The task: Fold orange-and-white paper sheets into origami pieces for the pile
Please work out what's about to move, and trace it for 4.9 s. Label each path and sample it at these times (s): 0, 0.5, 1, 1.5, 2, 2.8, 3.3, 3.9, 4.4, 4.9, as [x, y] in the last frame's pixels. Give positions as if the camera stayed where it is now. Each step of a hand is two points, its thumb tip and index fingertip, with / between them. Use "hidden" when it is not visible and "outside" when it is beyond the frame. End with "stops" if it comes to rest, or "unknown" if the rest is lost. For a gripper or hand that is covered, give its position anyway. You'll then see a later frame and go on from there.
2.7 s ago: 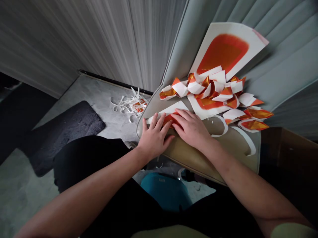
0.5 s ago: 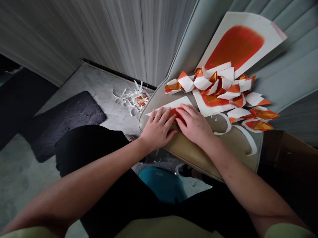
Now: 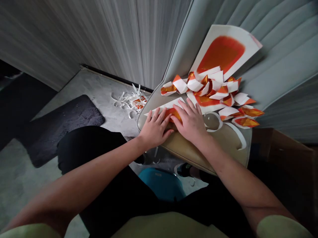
orange-and-white paper sheet folded into a triangle: [172, 111] [177, 112] [177, 112] [176, 113] [178, 115] [173, 140] [176, 134] [181, 134] [181, 135] [178, 127]
left hand: [172, 130]/[170, 115] [170, 128]/[170, 113] [161, 124]/[160, 111] [151, 121]/[146, 110] [175, 131]/[173, 117] [172, 136]/[172, 127] [174, 131]/[180, 125] [180, 133]/[184, 126] [182, 134]/[185, 126] [178, 124]/[179, 117]
right hand: [173, 116]/[172, 106] [165, 133]/[173, 118] [183, 137]/[192, 124] [183, 136]/[192, 123] [183, 136]/[192, 123] [192, 149]/[190, 137] [198, 140]/[190, 134] [194, 131]/[191, 130] [191, 138]/[188, 131] [187, 136]/[184, 127]

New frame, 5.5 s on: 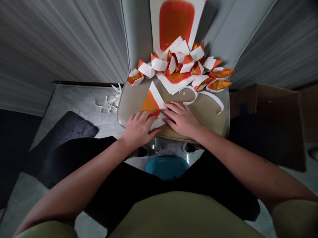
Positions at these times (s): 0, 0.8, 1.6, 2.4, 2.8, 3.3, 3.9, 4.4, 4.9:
left hand: [160, 129]/[157, 118] [151, 125]/[153, 123] [153, 122]/[153, 120] [154, 121]/[152, 121] [153, 120]/[153, 121] [153, 120]/[152, 120] [153, 120]/[152, 120] [154, 122]/[153, 118] [150, 129]/[148, 116]
right hand: [164, 119]/[161, 111] [163, 124]/[162, 123] [163, 118]/[162, 119] [163, 117]/[162, 118] [164, 115]/[159, 113] [162, 133]/[156, 121] [170, 130]/[168, 114] [168, 127]/[166, 117] [167, 126]/[166, 117]

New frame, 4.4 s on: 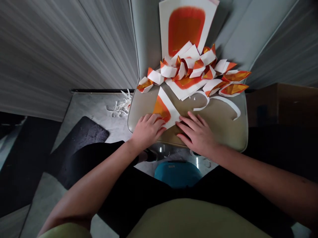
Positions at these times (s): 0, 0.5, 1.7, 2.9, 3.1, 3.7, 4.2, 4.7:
orange-and-white paper sheet folded into a triangle: [164, 111] [164, 114] [165, 113] [165, 108] [166, 109] [170, 116] [163, 115] [163, 113]
left hand: [164, 128]/[163, 124] [159, 135]/[158, 122] [156, 139]/[158, 124] [139, 127]/[143, 123] [148, 125]/[148, 116] [161, 134]/[165, 126] [169, 130]/[166, 121] [180, 133]/[179, 128]
right hand: [178, 134]/[176, 123] [178, 133]/[176, 123] [179, 126]/[176, 119] [182, 118]/[179, 111] [183, 119]/[180, 113] [187, 118]/[186, 115] [189, 140]/[182, 139] [188, 139]/[184, 138]

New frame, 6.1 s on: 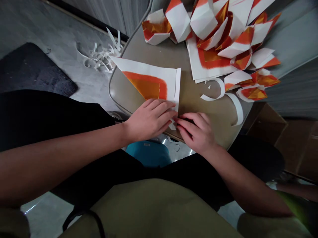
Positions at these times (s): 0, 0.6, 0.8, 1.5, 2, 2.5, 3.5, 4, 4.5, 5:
left hand: [170, 121]/[176, 113] [167, 119]/[178, 107] [166, 118]/[178, 107] [170, 123]/[176, 111] [169, 124]/[177, 110] [169, 124]/[176, 111] [170, 124]/[177, 110] [169, 124]/[177, 111] [170, 123]/[177, 110] [168, 124]/[177, 108]
right hand: [180, 125]/[173, 120] [179, 123]/[169, 117] [178, 123]/[169, 123] [175, 129]/[173, 129] [175, 129]/[173, 129] [175, 128]/[173, 128] [174, 128]/[172, 129] [175, 128]/[173, 129] [174, 126]/[173, 127] [176, 121]/[175, 124]

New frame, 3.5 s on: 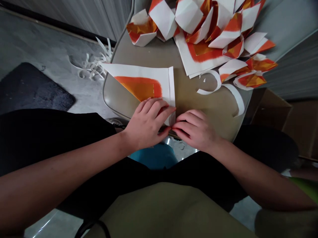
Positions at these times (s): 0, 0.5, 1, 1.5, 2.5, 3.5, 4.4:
right hand: [174, 127]/[173, 128] [175, 127]/[173, 128] [174, 125]/[173, 126] [175, 120]/[174, 123] [174, 120]/[174, 121] [174, 114]/[175, 114] [181, 96]/[180, 98]

